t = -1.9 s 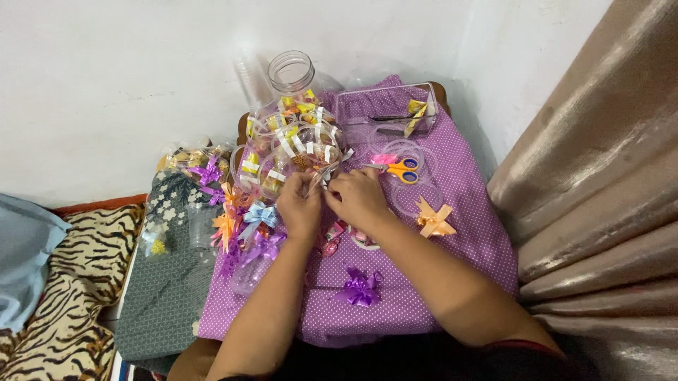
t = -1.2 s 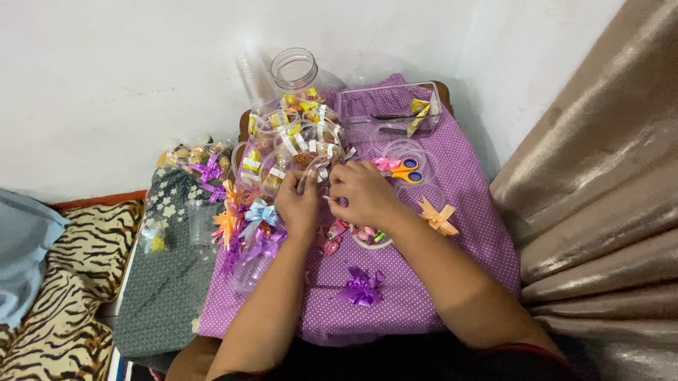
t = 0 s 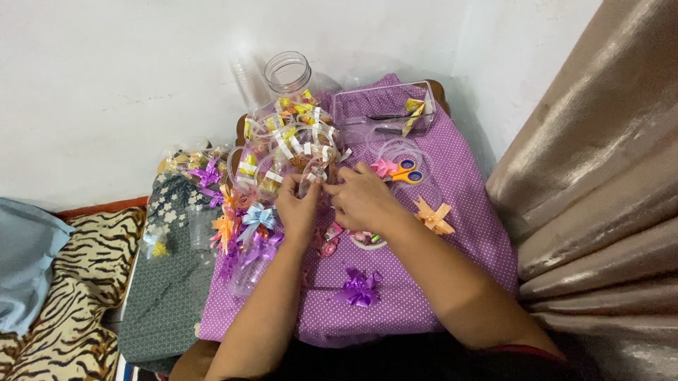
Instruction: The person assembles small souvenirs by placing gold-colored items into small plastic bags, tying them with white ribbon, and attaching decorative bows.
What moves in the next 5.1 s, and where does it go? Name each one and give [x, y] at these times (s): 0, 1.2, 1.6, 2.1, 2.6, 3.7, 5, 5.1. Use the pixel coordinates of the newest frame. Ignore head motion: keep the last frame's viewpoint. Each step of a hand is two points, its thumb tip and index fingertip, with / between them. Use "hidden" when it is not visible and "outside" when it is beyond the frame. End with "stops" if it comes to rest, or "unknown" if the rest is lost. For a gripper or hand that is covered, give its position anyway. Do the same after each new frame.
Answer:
left hand: [319, 182]/[310, 182] [324, 181]/[315, 174] [329, 185]/[321, 172] [328, 184]/[316, 174] [328, 186]/[309, 166] [322, 185]/[312, 172] [364, 209]/[348, 171] [358, 205]/[349, 173]
right hand: [340, 215]/[343, 212] [343, 213]/[350, 209] [341, 211]/[351, 209] [340, 211]/[350, 208] [346, 206]/[356, 206] [345, 196]/[349, 198] [341, 167]/[340, 169] [339, 168]/[337, 169]

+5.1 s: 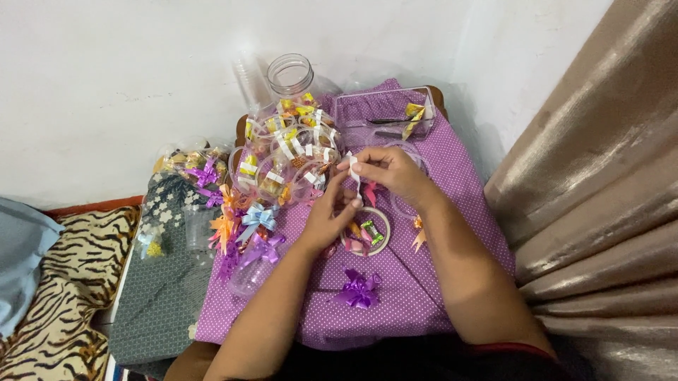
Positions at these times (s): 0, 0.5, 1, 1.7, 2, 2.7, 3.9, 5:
left hand: [360, 205]/[352, 173] [363, 210]/[348, 173] [354, 204]/[351, 176] [356, 194]/[353, 186] [354, 194]/[349, 189] [356, 192]/[351, 179] [347, 187]/[345, 184] [347, 191]/[345, 191]
right hand: [345, 168]/[343, 168] [346, 166]/[346, 165] [350, 168]/[347, 162] [346, 184]/[351, 188] [347, 179]/[350, 185] [346, 177]/[351, 182] [347, 174]/[350, 174] [365, 177]/[363, 172]

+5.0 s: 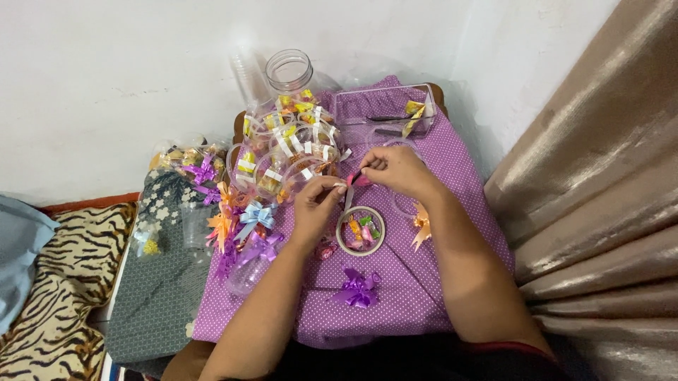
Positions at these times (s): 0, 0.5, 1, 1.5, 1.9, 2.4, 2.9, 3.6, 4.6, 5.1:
roll of white tape: [360, 231] [362, 228] [361, 229] [361, 227] [380, 200] [380, 200] [380, 198] [377, 199] [390, 207] [396, 203]
pink ribbon bow: [361, 179] [361, 179] [361, 179] [366, 173] [378, 161] [383, 159] [356, 165] [349, 174] [351, 193] [356, 193]
left hand: [345, 188]/[344, 188] [341, 186]/[341, 186] [343, 188]/[343, 187] [347, 192]/[346, 190] [346, 191]/[345, 191] [341, 189]/[342, 191] [333, 185]/[333, 185] [336, 187]/[329, 175] [343, 200]/[341, 174] [346, 203]/[347, 179]
right hand: [364, 174]/[361, 169] [367, 170]/[363, 165] [365, 169]/[365, 164] [371, 168]/[373, 162] [387, 160]/[389, 156] [394, 158]/[396, 160] [399, 149]/[402, 143] [349, 194]/[350, 185] [351, 189]/[354, 185] [359, 184]/[359, 179]

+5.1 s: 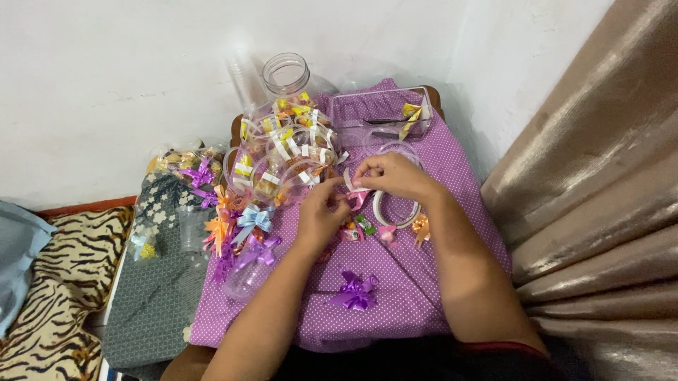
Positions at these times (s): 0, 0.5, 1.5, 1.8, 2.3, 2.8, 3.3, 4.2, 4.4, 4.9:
roll of white tape: [396, 206] [404, 205] [399, 207] [391, 210] [382, 211] [381, 210] [385, 208] [390, 201] [399, 193] [424, 181]
pink ribbon bow: [357, 197] [358, 197] [363, 194] [363, 198] [366, 208] [371, 207] [350, 209] stops
left hand: [346, 206]/[347, 182] [343, 208]/[350, 188] [347, 214]/[346, 166] [362, 214]/[350, 165] [368, 224]/[338, 164] [360, 217]/[337, 163] [361, 212]/[337, 160] [349, 205]/[338, 162] [350, 206]/[347, 165] [354, 212]/[356, 204]
right hand: [359, 187]/[359, 182] [362, 190]/[367, 192] [357, 179]/[353, 182] [357, 183]/[354, 185] [351, 185]/[348, 194] [352, 180]/[345, 183] [350, 181]/[345, 183] [368, 167]/[366, 163] [387, 138]/[389, 141] [433, 105]/[432, 115]

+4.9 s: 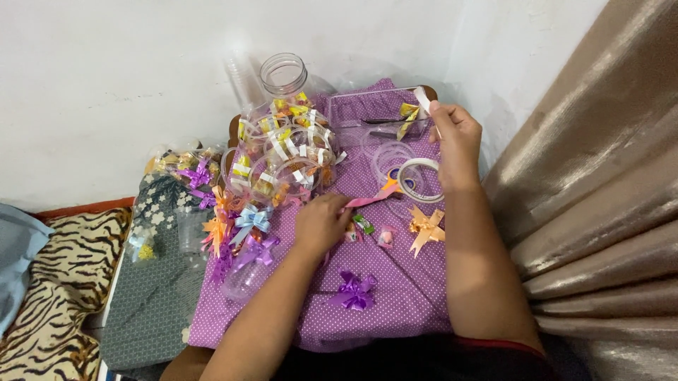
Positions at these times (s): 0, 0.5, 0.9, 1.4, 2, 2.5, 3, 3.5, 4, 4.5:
roll of white tape: [422, 180] [408, 186] [401, 194] [398, 203] [393, 206] [393, 210] [392, 206] [392, 204] [395, 203] [392, 214]
pink ribbon bow: [352, 206] [354, 207] hidden hidden hidden hidden hidden hidden hidden [344, 194]
left hand: [352, 212]/[354, 203] [360, 202]/[358, 186] [381, 196]/[375, 170] [385, 200]/[382, 182] [385, 206]/[382, 187] [385, 207]/[383, 187] [382, 201]/[380, 180] [382, 202]/[379, 181] [394, 217]/[393, 196] [400, 243]/[395, 231]
right hand: [430, 104]/[429, 114] [409, 114]/[410, 123] [390, 127]/[391, 138] [389, 135]/[392, 146] [379, 136]/[391, 144] [374, 138]/[387, 155] [373, 127]/[375, 149] [392, 125]/[378, 148] [401, 121]/[383, 145] [397, 120]/[379, 145]

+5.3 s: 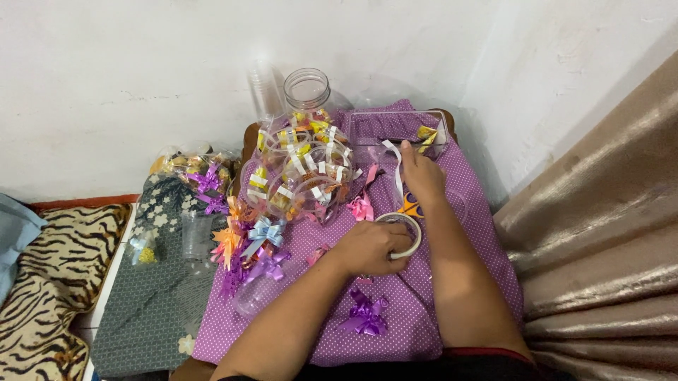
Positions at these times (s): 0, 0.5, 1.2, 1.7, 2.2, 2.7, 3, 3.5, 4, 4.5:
empty clear plastic cup: [254, 294] [254, 294] [254, 294] [254, 294] [254, 294] [254, 294] [256, 295] [366, 160] [377, 193] [348, 194]
left hand: [406, 263]/[398, 255] [405, 264]/[399, 257] [402, 263]/[399, 256] [409, 269]/[399, 261] [408, 247]/[402, 242] [376, 229]/[372, 230] [406, 245]/[399, 241] [409, 244]/[406, 239] [395, 212]/[364, 171] [373, 199]/[318, 162]
right hand: [402, 141]/[402, 158] [410, 140]/[401, 165] [432, 173]/[431, 174] [428, 171]/[436, 166] [422, 133]/[427, 143] [291, 263]/[281, 256] [285, 298]/[282, 281] [383, 151]/[380, 147] [373, 187]/[357, 157] [409, 137]/[404, 146]

